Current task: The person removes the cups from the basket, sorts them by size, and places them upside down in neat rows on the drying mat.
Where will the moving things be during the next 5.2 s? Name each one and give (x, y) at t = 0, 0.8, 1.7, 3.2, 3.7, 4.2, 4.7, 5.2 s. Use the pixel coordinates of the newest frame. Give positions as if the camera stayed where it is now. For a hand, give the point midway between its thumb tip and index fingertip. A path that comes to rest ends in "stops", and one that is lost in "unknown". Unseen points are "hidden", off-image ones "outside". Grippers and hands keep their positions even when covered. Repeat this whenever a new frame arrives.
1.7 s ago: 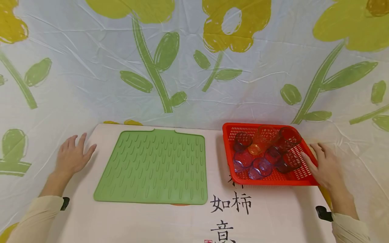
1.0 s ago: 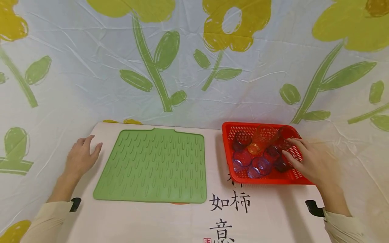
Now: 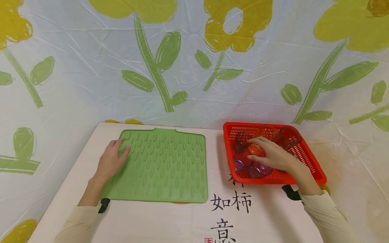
small clear blue cup: (243, 161) (242, 161) (245, 158) (212, 149) (201, 151) (198, 152) (193, 153) (188, 153)
left hand: (127, 144) (146, 147) (162, 147) (199, 153) (202, 156) (197, 157) (189, 153) (186, 151)
right hand: (249, 151) (239, 162) (243, 156) (210, 146) (200, 149) (199, 148) (197, 154) (189, 157)

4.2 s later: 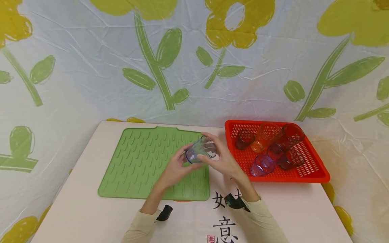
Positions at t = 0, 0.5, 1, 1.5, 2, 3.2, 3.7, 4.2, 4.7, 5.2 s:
small clear blue cup: (200, 150) (195, 151) (190, 152) (185, 149) (184, 139) (164, 130) (155, 131) (148, 133) (142, 133) (138, 135)
left hand: (198, 155) (190, 151) (188, 149) (184, 146) (174, 143) (132, 149) (115, 152) (111, 161) stops
right hand: (201, 146) (199, 152) (191, 155) (184, 151) (183, 140) (163, 130) (154, 131) (147, 132) (141, 132) (138, 133)

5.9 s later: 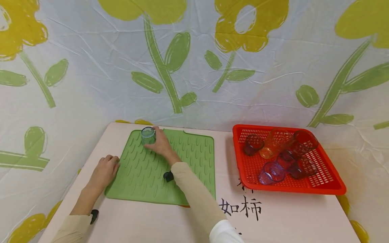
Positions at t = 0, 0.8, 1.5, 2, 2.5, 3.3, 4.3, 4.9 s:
right hand: (149, 136) (148, 138) (155, 138) (161, 140) (176, 141) (220, 143) (265, 160) (271, 168)

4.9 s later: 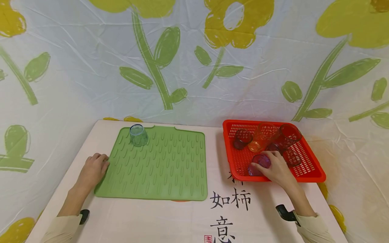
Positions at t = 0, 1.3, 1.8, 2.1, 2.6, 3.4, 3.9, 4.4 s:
small clear blue cup: (260, 165) (251, 164) (252, 158) (254, 150) (247, 142) (224, 140) (209, 143) (197, 145)
left hand: (107, 162) (107, 162) (106, 162) (106, 162) (106, 162) (112, 158) (129, 156) (151, 151)
right hand: (259, 161) (249, 161) (251, 155) (254, 148) (247, 138) (223, 137) (209, 140) (198, 143)

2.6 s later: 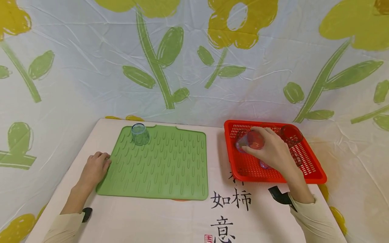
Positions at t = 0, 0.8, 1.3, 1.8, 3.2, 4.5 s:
small clear blue cup: (249, 142) (226, 140) (211, 143) (199, 145) (183, 148) (179, 151)
left hand: (108, 160) (114, 157) (131, 154) (153, 150) (174, 142) (181, 146)
right hand: (249, 138) (225, 137) (211, 140) (199, 143) (186, 147) (179, 151)

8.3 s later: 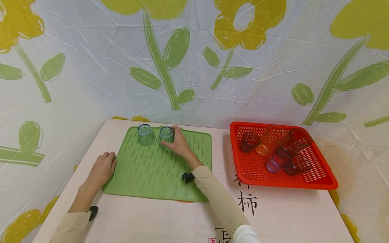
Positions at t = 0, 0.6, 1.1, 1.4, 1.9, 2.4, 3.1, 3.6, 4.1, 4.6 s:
right hand: (166, 134) (166, 134) (168, 135) (171, 137) (179, 138) (193, 135) (221, 125) (239, 125) (244, 133) (244, 139)

